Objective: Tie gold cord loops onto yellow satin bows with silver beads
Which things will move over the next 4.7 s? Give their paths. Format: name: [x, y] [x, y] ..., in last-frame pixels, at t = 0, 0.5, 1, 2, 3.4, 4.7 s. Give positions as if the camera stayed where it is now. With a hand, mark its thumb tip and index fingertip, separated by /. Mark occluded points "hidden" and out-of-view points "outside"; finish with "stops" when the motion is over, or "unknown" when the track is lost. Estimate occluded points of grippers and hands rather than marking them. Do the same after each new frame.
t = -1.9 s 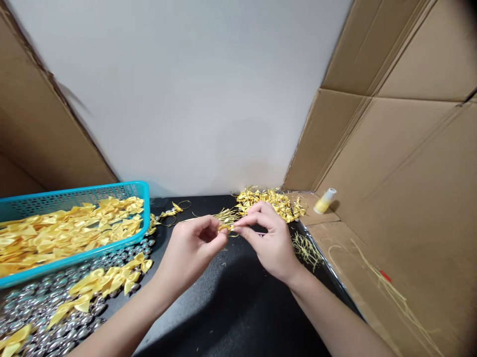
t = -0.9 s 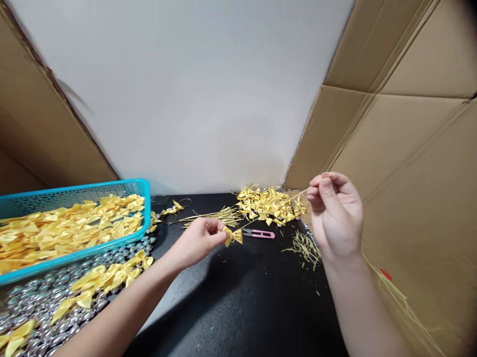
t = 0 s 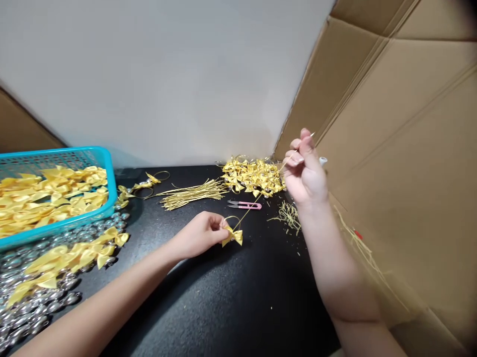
yellow satin bow with silver bead: [233, 235] [236, 239] [228, 224] [232, 219] [226, 220] [244, 217]
gold cord: [257, 201] [263, 203] [251, 203] [254, 198] [254, 193] [247, 190]
left hand: [230, 235]/[224, 240] [232, 239]/[228, 244] [229, 218]/[222, 227] [230, 221]/[228, 220] [224, 221]/[222, 220] [254, 214]/[254, 212]
right hand: [301, 136]/[288, 131] [316, 131]/[302, 127] [310, 147]/[297, 152] [324, 136]/[313, 138] [319, 129]/[316, 131] [252, 166]/[247, 168]

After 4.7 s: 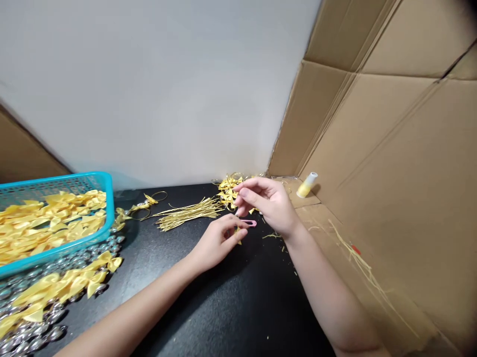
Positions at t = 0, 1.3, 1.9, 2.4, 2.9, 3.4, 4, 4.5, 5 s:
yellow satin bow with silver bead: [237, 236] [207, 215] [209, 238] [209, 236] [217, 234] [211, 252] [204, 231] [207, 243] [211, 244]
gold cord: [238, 210] [219, 205] [219, 222] [216, 219] [227, 217] [216, 220] [207, 218] [209, 232] [220, 239]
left hand: [247, 233]/[247, 231] [224, 213]/[225, 192] [218, 204]/[221, 215] [219, 211]/[218, 222] [217, 213]/[218, 229] [219, 224]/[202, 241] [210, 203]/[199, 224] [211, 216]/[207, 237] [211, 254]/[222, 247]
right hand: [239, 189]/[236, 191] [223, 203]/[218, 204] [220, 208]/[217, 207] [220, 211]/[223, 215] [226, 203]/[234, 206] [209, 211]/[220, 214] [208, 213]/[212, 211] [204, 221]/[208, 223] [223, 234]/[225, 234]

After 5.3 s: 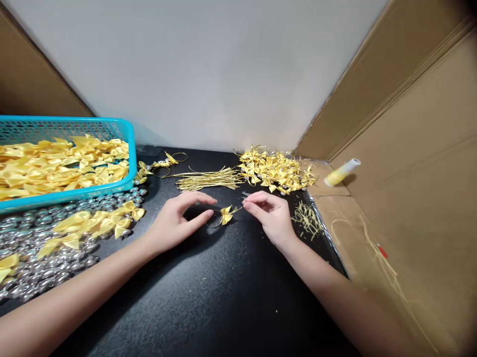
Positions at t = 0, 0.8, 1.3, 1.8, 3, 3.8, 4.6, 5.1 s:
yellow satin bow with silver bead: [226, 215] [225, 216] [226, 215] [225, 215] [229, 217] [233, 224] [242, 237] [243, 243]
gold cord: [236, 209] [220, 204] [222, 203] [227, 199] [230, 199] [229, 199] [230, 204] [230, 204]
left hand: [215, 213]/[217, 206] [221, 212]/[221, 208] [218, 216]/[218, 220] [221, 213]/[219, 219] [226, 217]/[225, 221] [226, 221]/[220, 225] [235, 236]/[223, 232] [236, 240]/[226, 234]
right hand: [242, 205]/[244, 204] [217, 195]/[223, 193] [221, 193]/[227, 191] [232, 184]/[236, 183] [233, 182]/[237, 183] [235, 178]/[240, 180] [234, 174]/[241, 179] [232, 187]/[236, 180]

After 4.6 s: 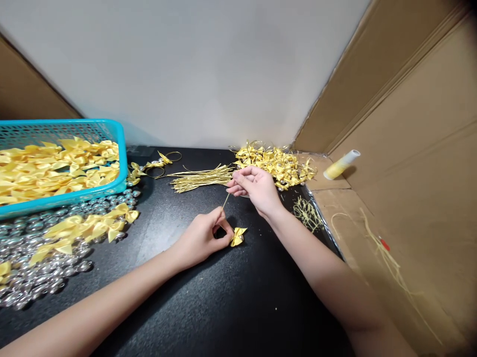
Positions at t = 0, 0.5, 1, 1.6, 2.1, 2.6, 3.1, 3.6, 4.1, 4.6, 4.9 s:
yellow satin bow with silver bead: [238, 236] [240, 242] [240, 247] [241, 248] [242, 248] [240, 249] [243, 248] [241, 250] [240, 248] [243, 245] [244, 247]
gold cord: [225, 202] [225, 202] [227, 203] [226, 201] [227, 207] [229, 226] [237, 226] [234, 223] [231, 224] [227, 213] [223, 208]
left hand: [231, 234]/[219, 231] [233, 238]/[222, 233] [235, 242]/[234, 232] [236, 243]/[235, 231] [236, 244]/[233, 231] [235, 243]/[235, 226] [236, 244]/[237, 220] [236, 240]/[236, 219] [239, 242]/[232, 222] [237, 240]/[234, 229] [237, 242]/[233, 230]
right hand: [227, 171]/[235, 176] [226, 185]/[230, 178] [223, 172]/[230, 168] [220, 166]/[226, 162] [218, 181]/[221, 173] [228, 238]/[232, 239] [243, 223]/[245, 226] [235, 233]/[232, 240] [230, 222]/[235, 226] [223, 209]/[229, 213] [221, 207]/[227, 210]

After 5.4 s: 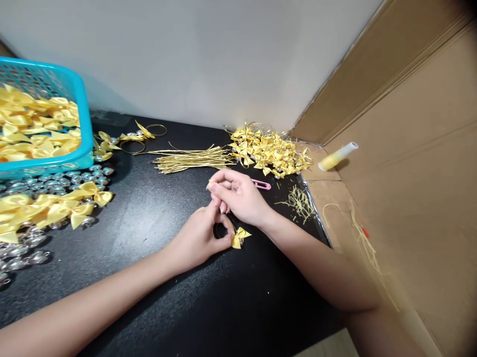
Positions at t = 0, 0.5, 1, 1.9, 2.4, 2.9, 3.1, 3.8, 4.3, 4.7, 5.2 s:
yellow satin bow with silver bead: [240, 237] [240, 238] [240, 238] [239, 238] [237, 237] [230, 231] [229, 233] [207, 238] [208, 193] [213, 193] [225, 230]
gold cord: [227, 218] [227, 214] [228, 207] [219, 202] [219, 198] [218, 196] [222, 201] [240, 202] [227, 194] [222, 209] [230, 203]
left hand: [233, 233]/[236, 210] [227, 233]/[231, 219] [224, 231]/[219, 223] [230, 230]/[224, 228] [227, 221]/[222, 230] [227, 219]/[224, 227] [227, 220]/[226, 229] [217, 212]/[207, 234] [209, 190]/[210, 176] [212, 194]/[214, 173] [230, 218]/[226, 232]
right hand: [204, 183]/[214, 189] [219, 184]/[225, 189] [229, 196]/[224, 194] [223, 213]/[223, 218] [222, 206]/[222, 206] [230, 204]/[223, 200] [225, 211]/[221, 214] [267, 176]/[272, 189] [240, 208]/[247, 219] [226, 233]/[230, 240] [235, 196]/[235, 203]

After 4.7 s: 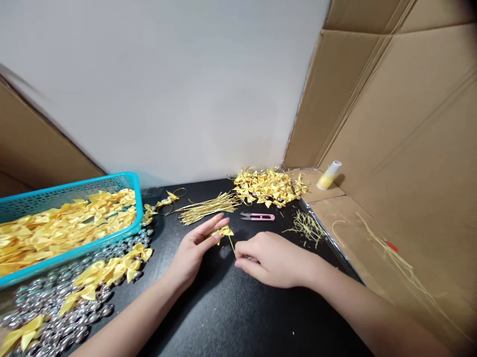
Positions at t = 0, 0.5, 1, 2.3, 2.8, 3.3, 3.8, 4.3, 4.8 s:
yellow satin bow with silver bead: [224, 233] [237, 264] [227, 264] [223, 252] [227, 254] [240, 244] [241, 249] [237, 245] [235, 245]
gold cord: [233, 246] [237, 239] [238, 232] [225, 233] [232, 235] [232, 252] [241, 234] [241, 233] [231, 239]
left hand: [224, 234]/[224, 216] [239, 252]/[239, 267] [231, 245]/[229, 262] [226, 237]/[224, 250] [228, 245]/[231, 256] [235, 270]/[245, 241] [236, 279]/[246, 242] [228, 262]/[233, 255] [237, 248]/[240, 251]
right hand: [237, 266]/[242, 273] [240, 232]/[242, 238] [248, 217]/[250, 222] [238, 251]/[224, 245] [242, 224]/[239, 228] [246, 217]/[248, 222] [243, 225]/[245, 214] [245, 220]/[247, 216] [230, 232]/[231, 225]

